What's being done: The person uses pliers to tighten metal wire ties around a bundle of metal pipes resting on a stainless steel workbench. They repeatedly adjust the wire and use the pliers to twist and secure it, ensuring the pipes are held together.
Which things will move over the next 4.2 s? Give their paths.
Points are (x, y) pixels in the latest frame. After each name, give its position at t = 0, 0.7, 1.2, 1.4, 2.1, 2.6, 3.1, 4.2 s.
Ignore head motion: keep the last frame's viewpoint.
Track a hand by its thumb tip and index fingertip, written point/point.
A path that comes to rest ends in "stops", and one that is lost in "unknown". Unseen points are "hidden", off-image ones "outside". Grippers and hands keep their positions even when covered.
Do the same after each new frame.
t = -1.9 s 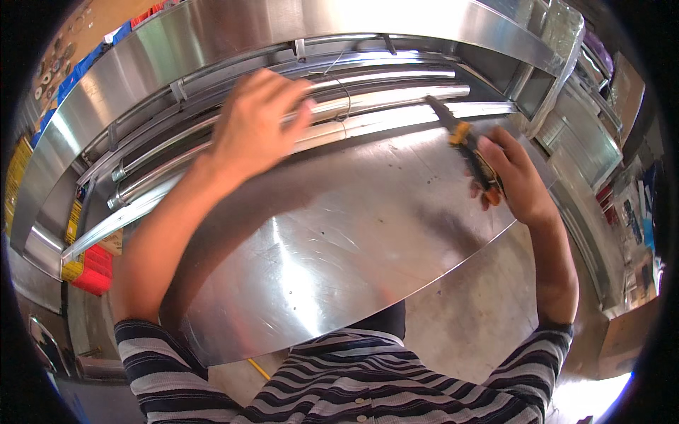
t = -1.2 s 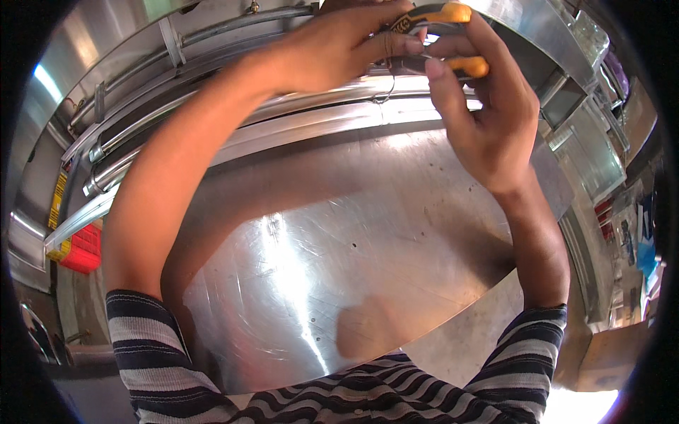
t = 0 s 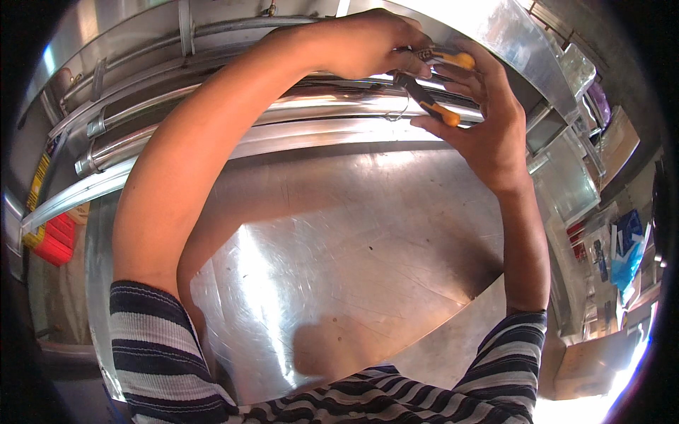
black and orange pliers: (419, 76) (422, 82) (432, 101) (432, 116) (429, 95) (433, 89) (431, 91) (425, 83)
thin metal wire tie: (406, 98) (401, 116) (404, 109) (405, 106) (408, 98) (409, 93) (409, 95) (401, 91)
left hand: (421, 71)/(421, 58) (432, 114)/(447, 90) (417, 126)/(415, 111) (426, 132)/(426, 115) (340, 130)/(341, 62) (344, 123)/(326, 92) (342, 121)/(331, 86) (340, 115)/(329, 77)
right hand: (423, 110)/(457, 38) (441, 109)/(419, 51) (422, 147)/(441, 93) (412, 77)/(445, 135) (438, 132)/(441, 126) (470, 136)/(462, 93) (478, 134)/(459, 76) (450, 124)/(455, 123)

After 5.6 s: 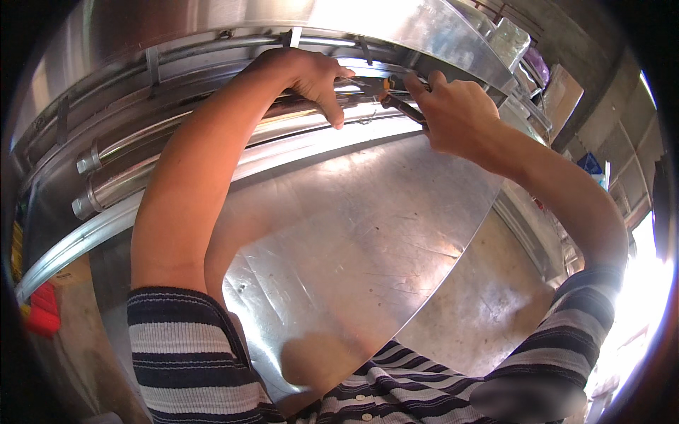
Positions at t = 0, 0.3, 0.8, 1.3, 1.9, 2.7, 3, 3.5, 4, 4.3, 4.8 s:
black and orange pliers: (390, 91) (392, 89) (390, 86) (414, 145) (438, 149) (433, 141) (391, 122) (418, 118) (405, 121) (393, 123) (388, 129)
thin metal wire tie: (373, 102) (374, 101) (373, 101) (377, 97) (377, 97) (377, 97) (366, 86) (364, 98) stops
left hand: (329, 132)/(345, 75) (331, 132)/(347, 74) (329, 133)/(345, 72) (334, 134)/(327, 75) (314, 131)/(298, 83) (330, 83)/(328, 62) (336, 88)/(336, 78) (346, 81)/(343, 81) (342, 83)/(342, 85) stops
right hand: (434, 116)/(421, 78) (441, 108)/(409, 73) (440, 99)/(404, 64) (433, 178)/(421, 171) (453, 174)/(431, 162) (454, 164)/(423, 152) (416, 139)/(376, 134) (435, 143)/(409, 131) (420, 142)/(402, 143) (411, 148)/(391, 135) (409, 163)/(403, 120)

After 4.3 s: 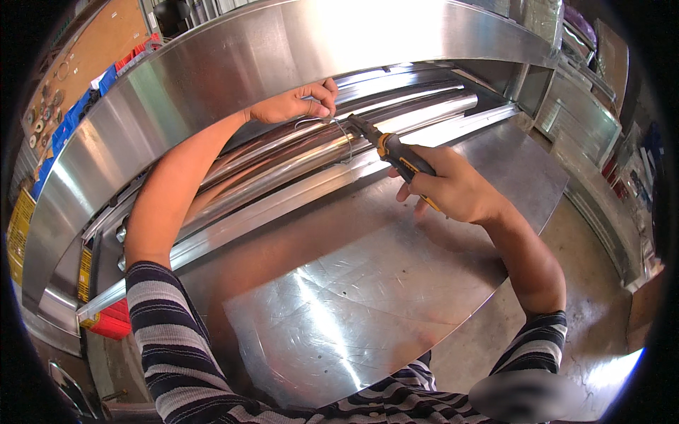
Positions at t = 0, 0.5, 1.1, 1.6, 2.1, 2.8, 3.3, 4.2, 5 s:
black and orange pliers: (390, 149) (382, 161) (385, 156) (383, 156) (370, 166) (337, 154) (337, 151) (349, 147) (357, 132)
thin metal wire tie: (344, 131) (341, 132) (347, 132) (345, 133) (345, 119) (310, 132) (308, 136) (317, 129) (329, 126)
left hand: (328, 116)/(327, 118) (330, 114)/(327, 122) (331, 111)/(346, 100) (330, 115)/(339, 109) (317, 95)/(322, 98) (330, 104)/(325, 114) (332, 103)/(323, 117) (332, 103)/(319, 121) (336, 102)/(326, 118)
right hand: (413, 179)/(396, 162) (415, 197)/(400, 144) (415, 181)/(405, 136) (410, 182)/(402, 136) (392, 192)/(370, 181) (342, 148)/(345, 163) (341, 146)/(343, 157) (343, 145)/(352, 162) (374, 157)/(384, 144)

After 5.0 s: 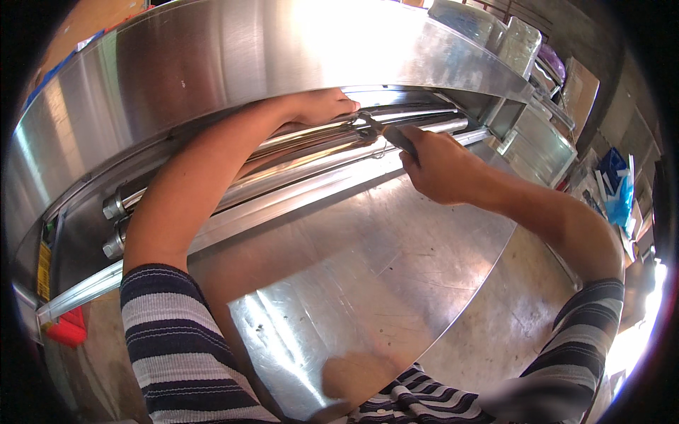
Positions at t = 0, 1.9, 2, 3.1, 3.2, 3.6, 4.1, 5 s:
black and orange pliers: (393, 134) (394, 141) (395, 138) (397, 136) (393, 137) (411, 158) (423, 175) (423, 189)
left hand: (363, 105)/(343, 119) (362, 108)/(337, 121) (361, 107)/(336, 121) (358, 102)/(345, 114) (356, 102)/(347, 112) (354, 105)/(335, 120) (353, 126)/(359, 119) (306, 178)/(293, 115)
right hand: (408, 155)/(411, 147) (422, 166)/(416, 136) (416, 167)/(413, 139) (405, 158)/(413, 165) (404, 164)/(414, 167) (426, 185)/(436, 175) (433, 198)/(432, 191) (440, 212)/(428, 192)

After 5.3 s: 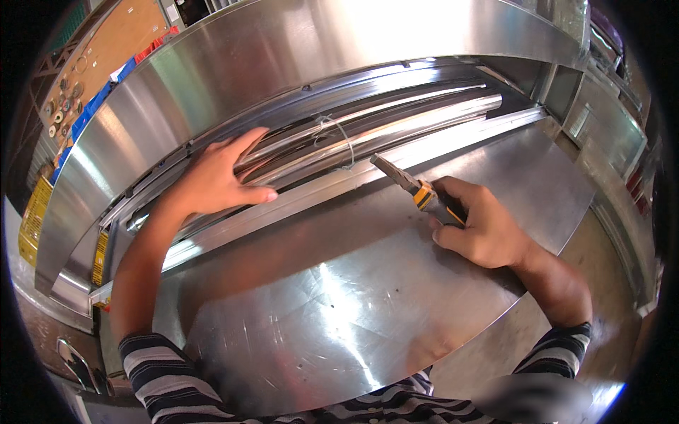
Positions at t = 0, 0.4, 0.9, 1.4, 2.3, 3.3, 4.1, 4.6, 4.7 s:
black and orange pliers: (425, 197) (419, 202) (431, 202) (434, 178) (434, 186) stops
left hand: (266, 197)/(262, 131) (278, 193)/(267, 129) (273, 195)/(243, 135) (307, 127)/(322, 106) (317, 128)/(318, 123) (315, 132)/(330, 112) (318, 130)/(336, 114) (324, 123)/(333, 112) (323, 120)/(332, 111)
right hand: (441, 230)/(434, 206) (433, 235)/(427, 207) (439, 234)/(427, 200) (447, 210)/(430, 191) (444, 217)/(443, 217) (445, 221)/(441, 212) (445, 214)/(443, 215) (444, 217)/(441, 210) (445, 218)/(442, 197)

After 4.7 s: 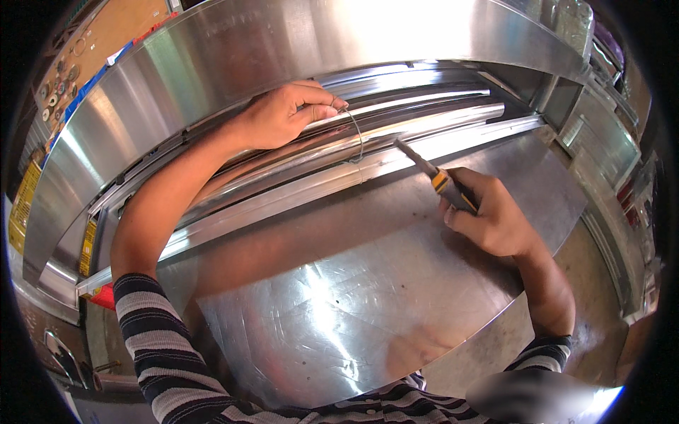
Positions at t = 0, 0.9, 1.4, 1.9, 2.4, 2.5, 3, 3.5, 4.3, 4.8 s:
black and orange pliers: (442, 182) (413, 223) stops
thin metal wire tie: (356, 128) (352, 116) (350, 118) (348, 122) (338, 113) (337, 112) (337, 105) (356, 118) (360, 135) (331, 111)
left hand: (331, 114)/(339, 105) (338, 123)/(345, 108) (331, 120)/(338, 115) (317, 119)/(326, 109) (317, 113)/(322, 106) (318, 110)/(323, 105) (332, 102)/(334, 99) (319, 126)/(324, 100) (321, 124)/(311, 120) (305, 106)/(309, 100)
right hand: (450, 216)/(446, 196) (357, 131)/(366, 118) (353, 126)/(359, 124) (354, 121)/(356, 118) (344, 121)/(349, 111) (344, 118)/(349, 112) (335, 135)/(335, 129) (356, 102)/(360, 90) (347, 100)/(341, 97) (340, 121)/(340, 118)

